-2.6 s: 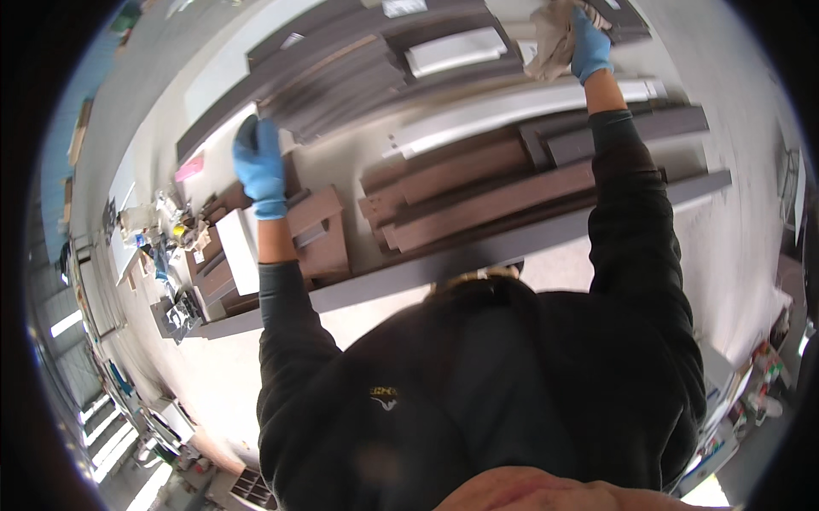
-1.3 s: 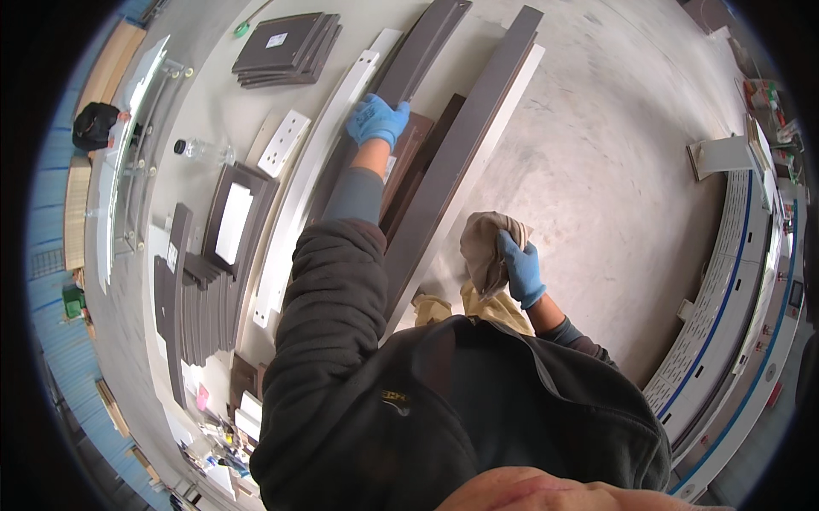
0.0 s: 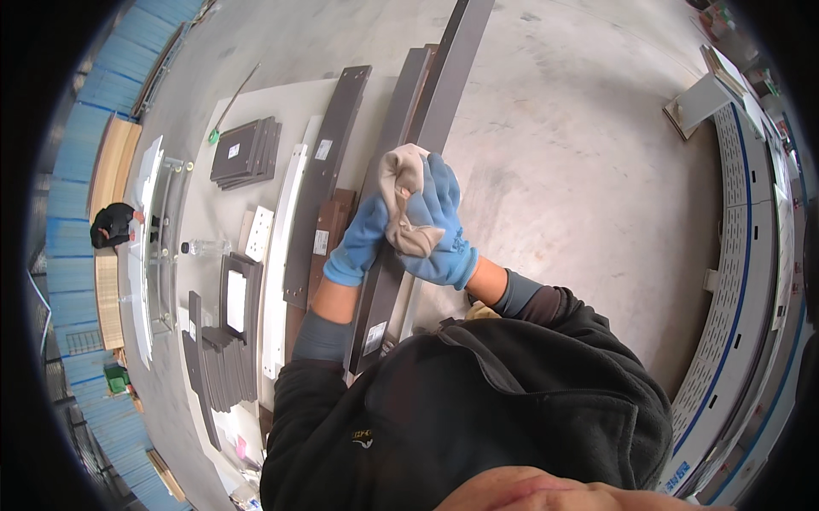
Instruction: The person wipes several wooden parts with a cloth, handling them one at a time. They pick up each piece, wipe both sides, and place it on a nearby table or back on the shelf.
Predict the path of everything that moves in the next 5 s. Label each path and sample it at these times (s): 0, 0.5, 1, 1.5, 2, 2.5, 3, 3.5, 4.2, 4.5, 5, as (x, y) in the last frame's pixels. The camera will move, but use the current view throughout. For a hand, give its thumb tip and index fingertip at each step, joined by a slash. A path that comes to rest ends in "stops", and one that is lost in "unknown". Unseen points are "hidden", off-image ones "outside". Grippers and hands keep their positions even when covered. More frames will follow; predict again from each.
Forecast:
beige wiping cloth: (407, 198) (648, 38) (451, 155) (456, 98) (399, 193) (593, 84) (601, 131) (628, 187) (512, 102) (392, 172) (344, 243)
long dark gray wooden strip: (407, 192) (465, 207) (417, 177) (399, 207) (398, 189) (434, 260) (441, 279) (429, 318) (388, 285) (371, 239) (354, 234)
left hand: (386, 201)/(402, 185) (445, 304)/(455, 253) (427, 255)/(430, 202) (400, 260)/(383, 210) (389, 265)/(390, 224) (393, 322)/(394, 270) (397, 343)/(406, 300) (385, 368)/(415, 327) (390, 310)/(341, 269) (386, 295)/(325, 254) (402, 285)/(329, 239)
right hand: (383, 232)/(390, 187) (630, 26)/outside (439, 190)/(454, 148) (436, 172)/(426, 117) (391, 205)/(491, 133) (629, 56)/(590, 34) (652, 74)/(597, 45) (697, 163)/outside (510, 70)/(486, 48) (405, 138)/(395, 128) (342, 232)/(329, 206)

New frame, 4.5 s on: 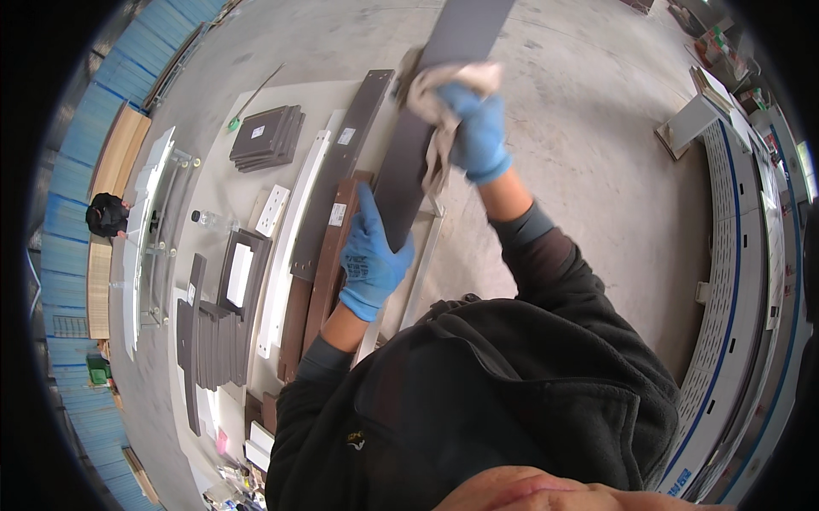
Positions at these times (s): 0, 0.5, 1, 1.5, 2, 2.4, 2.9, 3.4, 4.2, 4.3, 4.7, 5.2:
beige wiping cloth: (439, 105) (392, 157) (326, 160) (484, 218) (427, 151) (389, 218) (482, 271) (398, 172) (512, 211) (499, 195) (421, 195) (479, 258)
long dark gray wooden strip: (401, 185) (387, 175) (283, 166) (256, 212) (275, 187) (303, 175) (286, 194) (249, 168) (270, 179) (276, 177) (322, 167) (289, 200)
left hand: (408, 241)/(359, 189) (425, 226)/(367, 174) (264, 133)/(260, 110) (148, 217)/(148, 181) (193, 179)/(219, 104) (265, 134)/(274, 92) (181, 156)/(188, 124) (205, 159)/(193, 128) (182, 170)/(182, 134) (193, 160)/(197, 117) (248, 115)/(260, 76) (180, 156)/(194, 115)
right hand: (453, 80)/(445, 74) (393, 146)/(386, 125) (344, 184)/(333, 139) (488, 236)/(483, 209) (447, 152)/(432, 138) (390, 249)/(373, 247) (486, 284)/(473, 281) (387, 203)/(383, 137) (501, 206)/(501, 190) (500, 192)/(495, 190) (429, 224)/(392, 232) (474, 270)/(447, 276)

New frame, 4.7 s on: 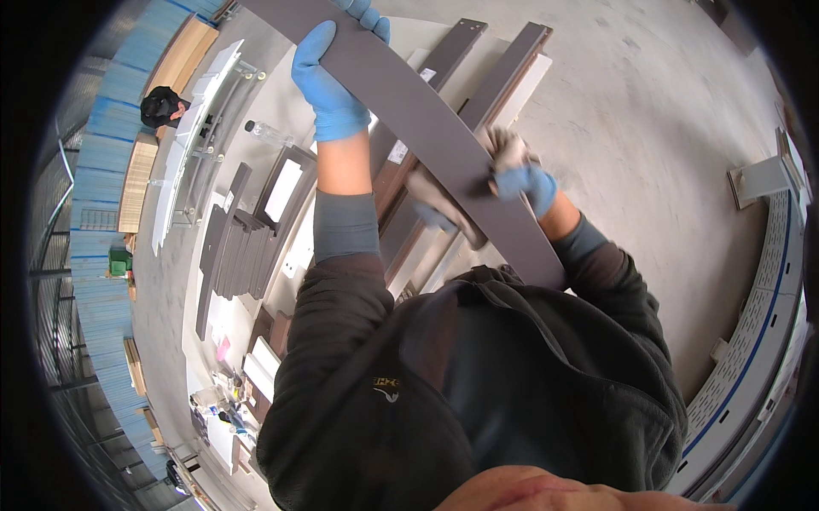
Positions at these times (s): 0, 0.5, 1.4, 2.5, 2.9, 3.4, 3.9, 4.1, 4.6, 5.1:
beige wiping cloth: (502, 156) (540, 239) (514, 146) (613, 53) (486, 99) (325, 117) (278, 110) (268, 130) (266, 143) (306, 123)
long dark gray wooden strip: (399, 100) (355, 125) (385, 85) (439, 200) (337, 262) (265, 260) (228, 250) (215, 231) (222, 236) (224, 235)
left hand: (327, 29)/outside (242, 62)/(265, 23) (335, 63)/(399, 49) (422, 234)/(429, 189) (306, 297)/(317, 262) (249, 285)/(238, 266) (223, 277)/(211, 268) (208, 267)/(198, 257) (219, 262)/(207, 250) (225, 262)/(209, 246)
right hand: (502, 189)/(461, 186) (532, 250)/(502, 247) (485, 162)/(477, 123) (628, 17)/(612, 11) (491, 95)/(477, 85) (315, 112)/(321, 101) (277, 97)/(274, 98) (263, 114)/(264, 111) (261, 133)/(264, 136) (301, 97)/(300, 100)

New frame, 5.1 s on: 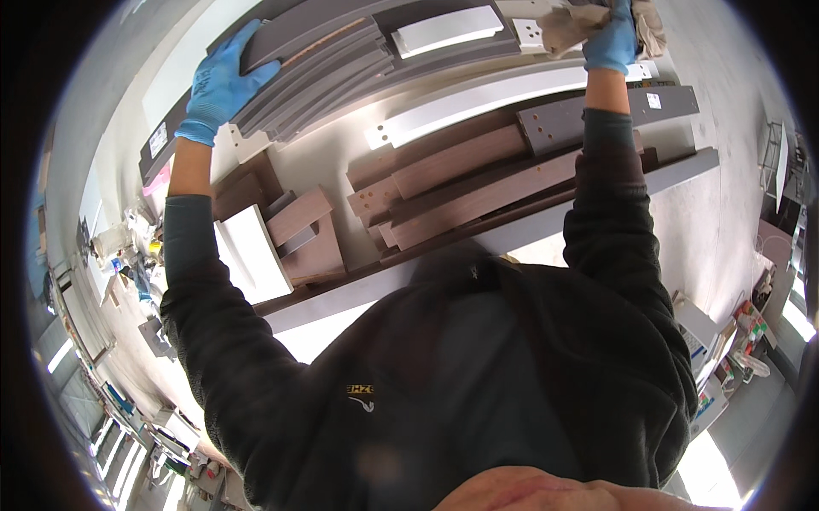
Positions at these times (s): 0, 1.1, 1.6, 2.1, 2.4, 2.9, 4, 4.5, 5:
beige wiping cloth: (589, 28) (535, 112) (546, 161) (546, 161) hidden hidden hidden hidden hidden
long dark gray wooden strip: (314, 19) (148, 321) (241, 482) (232, 479) (208, 469) (184, 440) (103, 358) (88, 305) (82, 263)
long dark gray wooden strip: (301, 41) (137, 253) (227, 450) (226, 464) (208, 461) (186, 426) (100, 350) (81, 303) (74, 256)
left hand: (273, 65)/(259, 21) (170, 301)/(100, 298) (248, 475)/(236, 470) (229, 474)/(225, 462) (207, 466)/(206, 458) (184, 439)/(185, 432) (102, 355)/(101, 349) (84, 306)/(84, 300) (79, 262)/(79, 258)
right hand: (612, 8)/(600, 2) (517, 130)/(527, 90) (336, 435)/(295, 430) (253, 432)/(236, 433) (225, 434)/(211, 431) (184, 419)/(177, 408) (103, 343)/(102, 339) (84, 293)/(84, 289) (77, 241)/(80, 237)

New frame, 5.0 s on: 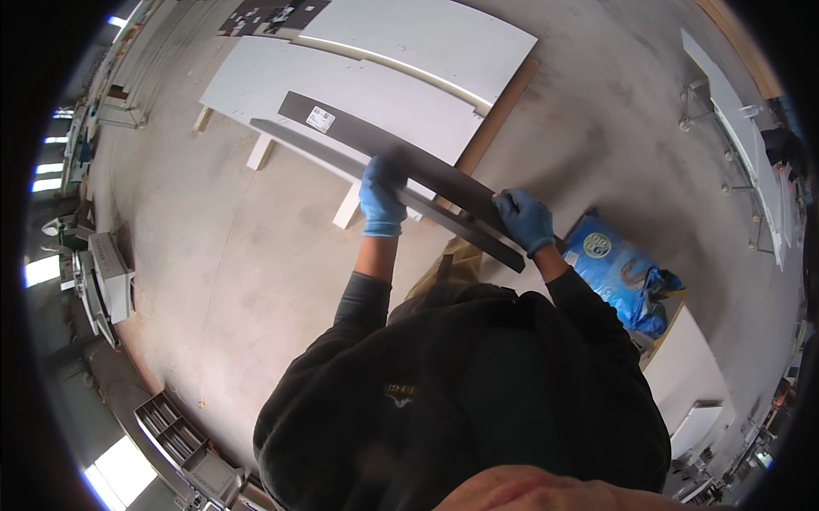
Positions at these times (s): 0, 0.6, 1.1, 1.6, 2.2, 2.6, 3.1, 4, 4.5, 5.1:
long dark gray wooden strip: (384, 189) (424, 150) (432, 133) (433, 136) (426, 125) (438, 92) (437, 65) (359, 130) (344, 228) (310, 432)
long dark gray wooden strip: (422, 167) (476, 102) (472, 103) (469, 99) (467, 81) (452, 74) (460, 60) (391, 115) (362, 203) (303, 426)
left hand: (373, 161)/(384, 153) (425, 140)/(423, 140) (436, 126)/(429, 124) (432, 129)/(427, 126) (429, 115)/(422, 116) (457, 83)/(448, 89) (461, 63)/(463, 68) (373, 119)/(375, 122) (343, 209)/(346, 205) (299, 422)/(303, 414)
right hand: (497, 195)/(506, 198) (516, 119)/(521, 126) (503, 114)/(508, 119) (499, 110)/(506, 116) (506, 101)/(508, 99) (509, 94)/(512, 85) (533, 77)/(534, 67) (486, 100)/(491, 93) (461, 175)/(434, 141) (358, 369)/(332, 364)

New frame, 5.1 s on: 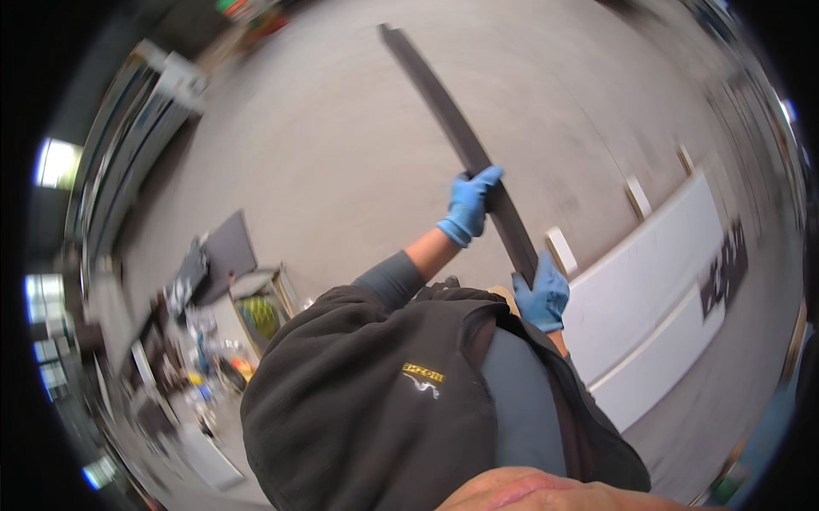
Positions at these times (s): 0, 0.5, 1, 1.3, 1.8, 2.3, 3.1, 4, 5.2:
beige wiping cloth: hidden hidden hidden hidden hidden hidden (122, 391) (122, 391) (96, 387)
long dark gray wooden strip: (470, 164) (282, 121) (165, 176) (138, 193) (102, 277) (118, 347) (141, 377) (124, 371) (124, 371)
long dark gray wooden strip: (482, 162) (289, 110) (168, 169) (140, 186) (103, 272) (121, 341) (141, 372) (124, 367) (124, 367)
left hand: (496, 168)/(495, 174) (289, 102)/(291, 112) (170, 152)/(172, 166) (142, 171)/(143, 181) (109, 265)/(107, 283) (123, 340)/(124, 359) (144, 368)/(145, 385) (122, 367)/(124, 379) (107, 378)/(109, 386)
right hand: (518, 274)/(540, 257) (364, 143)/(359, 122) (224, 139)/(211, 127) (188, 155)/(179, 148) (155, 189)/(153, 191) (138, 234)/(140, 237) (120, 286)/(123, 288) (109, 361)/(111, 363) (99, 382)/(98, 384)

